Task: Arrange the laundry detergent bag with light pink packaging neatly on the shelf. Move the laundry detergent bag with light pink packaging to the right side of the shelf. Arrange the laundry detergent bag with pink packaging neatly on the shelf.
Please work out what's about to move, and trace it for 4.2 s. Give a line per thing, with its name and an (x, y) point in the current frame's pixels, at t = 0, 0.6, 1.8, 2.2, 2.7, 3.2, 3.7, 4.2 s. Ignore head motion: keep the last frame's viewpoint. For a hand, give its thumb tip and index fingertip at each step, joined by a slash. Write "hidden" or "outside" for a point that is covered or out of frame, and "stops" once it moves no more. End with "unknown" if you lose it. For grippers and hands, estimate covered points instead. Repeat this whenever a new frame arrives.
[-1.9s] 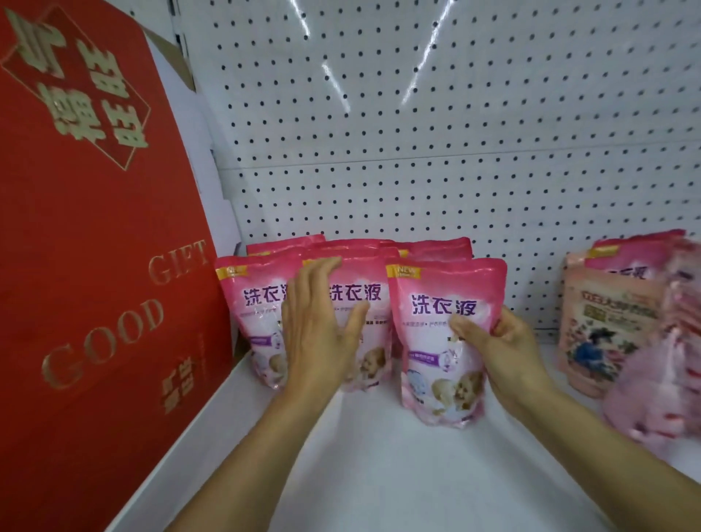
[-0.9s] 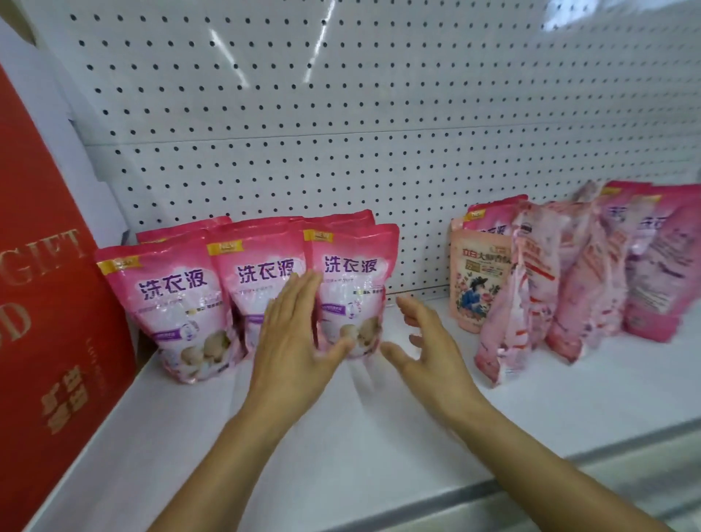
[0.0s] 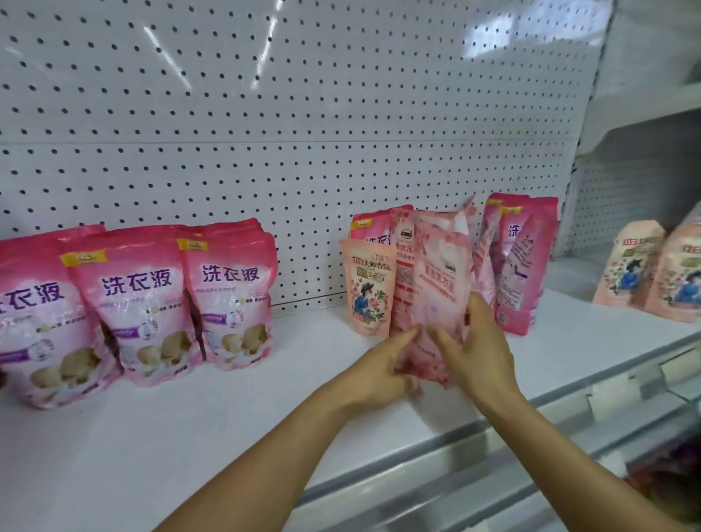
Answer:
pink detergent bag: (524, 272) (524, 272) (524, 272) (517, 274) (502, 282) (502, 287) (510, 298) (492, 347)
pink detergent bag: (513, 230) (513, 230) (513, 230) (513, 230) (530, 245) (575, 268) (599, 275) (657, 310)
peach illustrated detergent bag: (368, 287) (371, 299) (670, 279) (646, 276) stops
left hand: (413, 383)/(433, 334) (370, 271)/(362, 272) (571, 292)/(524, 265) (539, 270)/(520, 270) (517, 273)/(509, 265) (524, 273)/(515, 268) (552, 284)/(537, 274) (579, 348)/(561, 336)
right hand: (423, 322)/(448, 296) (457, 326)/(487, 301) (684, 281)/(683, 283) (688, 286)/outside (538, 250)/(540, 245) (578, 271)/(580, 268) (615, 264)/(612, 272) (684, 296)/(689, 296)

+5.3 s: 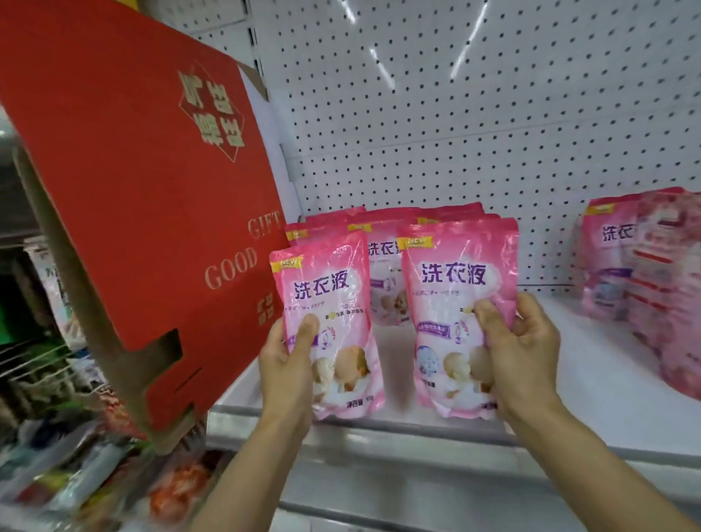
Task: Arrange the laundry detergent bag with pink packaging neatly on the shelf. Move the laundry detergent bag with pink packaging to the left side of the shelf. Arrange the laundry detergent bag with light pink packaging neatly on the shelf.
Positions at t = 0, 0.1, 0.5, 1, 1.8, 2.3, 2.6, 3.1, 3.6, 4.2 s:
pink detergent bag: (329, 326) (325, 312) (322, 285) (323, 294) (329, 301) stops
pink detergent bag: (460, 318) (436, 308) (397, 277) (391, 286) stops
pink detergent bag: (608, 258) (608, 258) (608, 258) (608, 258) (608, 258) (608, 258) (608, 258) (608, 258) (608, 258) (594, 255)
light pink floral detergent bag: (685, 340) (685, 340) (685, 340) (685, 340) (685, 340) (685, 340) outside outside outside outside
left hand: (311, 316)/(314, 309) (308, 302)/(311, 296) (309, 278)/(309, 271) (340, 320)/(304, 287) (387, 322)/(358, 280) (622, 350)/(611, 315) outside outside outside (609, 240)/(598, 244)
right hand: (480, 303)/(484, 301) (457, 293)/(458, 292) (411, 266)/(413, 272) (386, 329)/(408, 293) (462, 328)/(463, 306) outside outside outside outside outside

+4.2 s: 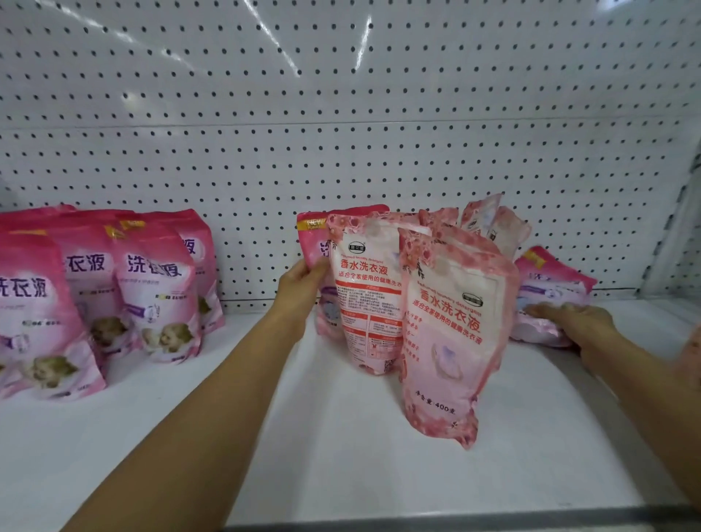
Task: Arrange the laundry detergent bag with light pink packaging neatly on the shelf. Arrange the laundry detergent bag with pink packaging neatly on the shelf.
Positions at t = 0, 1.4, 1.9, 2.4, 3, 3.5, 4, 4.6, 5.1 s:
pink detergent bag: (321, 272) (289, 336) (272, 352) (39, 348) outside outside outside outside outside
pink detergent bag: (548, 296) (558, 383) (602, 384) (274, 352) (124, 327) (131, 324) (141, 315) stops
left hand: (327, 258)/(329, 260) (284, 327)/(284, 315) (259, 344)/(262, 334) outside/(10, 327) outside outside outside outside (9, 349)/outside
right hand: (526, 311)/(542, 317) (541, 374)/(566, 354) (582, 374)/(605, 378) (252, 343)/(266, 340) (105, 321)/(114, 313) (82, 386)/(119, 339) (94, 376)/(127, 324) (88, 372)/(137, 319) (169, 349)/(175, 326)

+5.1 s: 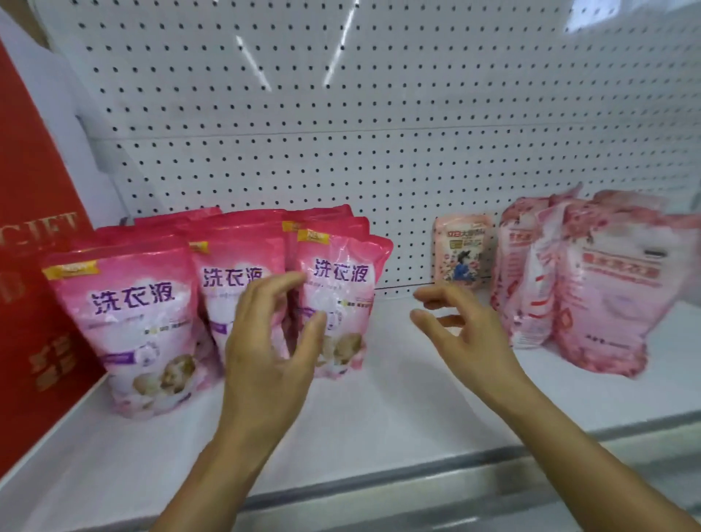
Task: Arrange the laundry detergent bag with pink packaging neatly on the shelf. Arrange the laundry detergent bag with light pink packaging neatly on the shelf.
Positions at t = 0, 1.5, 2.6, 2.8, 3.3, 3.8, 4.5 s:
peach illustrated detergent bag: (462, 252) (500, 307) outside outside stops
light pink floral detergent bag: (613, 291) (613, 291) (599, 291) (622, 287) outside stops
light pink floral detergent bag: (539, 280) hidden (536, 271) (568, 270) (632, 258) (625, 260) (625, 260)
light pink floral detergent bag: (513, 252) (513, 252) (513, 252) (513, 252) (513, 252) (527, 257) (462, 249)
left hand: (322, 315)/(309, 275) (492, 261)/(485, 271) (673, 337)/(559, 284) (687, 325)/(571, 277) outside/(633, 280) (536, 212)/(504, 212) (451, 206)/(455, 214)
right hand: (413, 313)/(414, 294) (597, 264)/(561, 214) outside outside outside (631, 187)/(601, 165) (542, 220)/(521, 213)

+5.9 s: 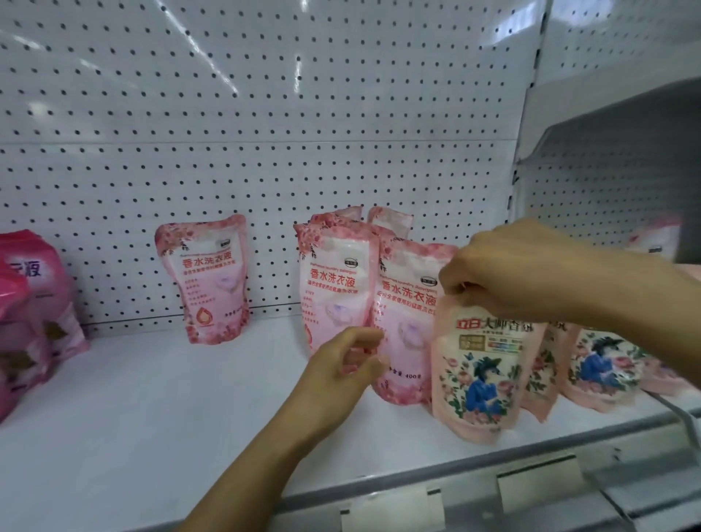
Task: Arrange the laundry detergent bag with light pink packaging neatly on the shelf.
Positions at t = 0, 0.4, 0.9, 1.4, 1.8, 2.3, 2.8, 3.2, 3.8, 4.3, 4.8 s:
light pink floral detergent bag: (337, 291) (337, 291) (337, 291) (337, 291) (337, 291) (337, 291) (337, 291) (337, 291) (337, 291) (276, 298) (218, 295)
light pink floral detergent bag: (208, 280) (208, 280) (208, 281) (208, 280) (208, 282) (198, 284) (193, 284) (213, 279) (202, 221) stops
light pink floral detergent bag: (337, 215) (337, 215) (337, 215) (310, 268) (280, 272) (246, 300) (266, 282) (278, 269) (290, 213) stops
light pink floral detergent bag: hidden hidden hidden hidden hidden hidden hidden hidden (325, 218) (341, 280) (307, 290)
left hand: (381, 351)/(386, 333) (277, 314)/(282, 301) (200, 283)/(191, 279) (191, 280)/(193, 277) (204, 287)/(199, 278) (181, 295)/(182, 284) (196, 318)/(186, 296) (209, 308)/(202, 290) (257, 264)/(242, 247) (256, 288)/(257, 283) (217, 327)/(208, 304)
right hand: (456, 282)/(468, 289) (362, 250)/(408, 242) (313, 209)/(300, 218) (282, 208)/(295, 210) (252, 223)/(274, 223) (255, 222)/(248, 234) (254, 228)/(233, 213) (279, 218)/(275, 217) (262, 197)/(266, 189) (331, 224)/(353, 219) (309, 231)/(308, 229)

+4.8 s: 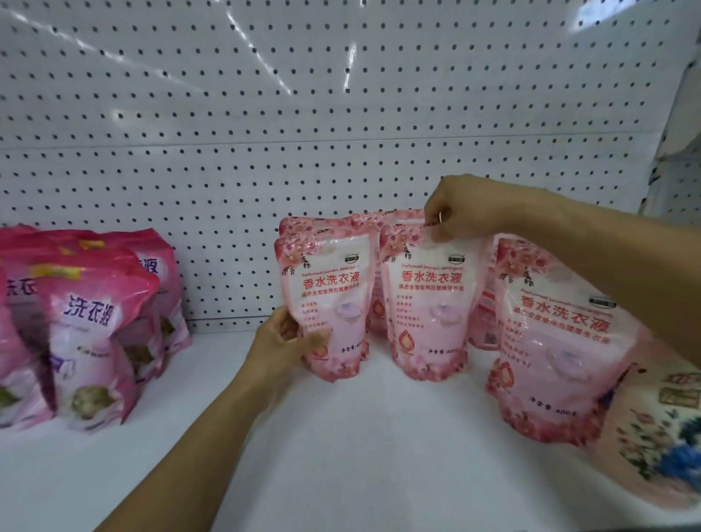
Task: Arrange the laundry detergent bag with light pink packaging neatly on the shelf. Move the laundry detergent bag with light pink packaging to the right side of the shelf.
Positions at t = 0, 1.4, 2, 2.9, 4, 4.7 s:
light pink floral detergent bag: (561, 346) (561, 346) (500, 344) (329, 335) (317, 329) (323, 334)
light pink floral detergent bag: (331, 302) (318, 237) stops
light pink floral detergent bag: (484, 318) (484, 318) (484, 318) (500, 331) (429, 322) (447, 334)
left hand: (329, 335)/(315, 309) (352, 315)/(314, 274) (462, 319)/(459, 325) (352, 372)/(321, 341) (328, 372)/(318, 346) (435, 368)/(408, 319)
right hand: (433, 236)/(433, 235) (413, 338)/(426, 289) (672, 211)/(651, 197) (462, 257)/(464, 262) (414, 369)/(449, 345) (545, 408)/(531, 366)

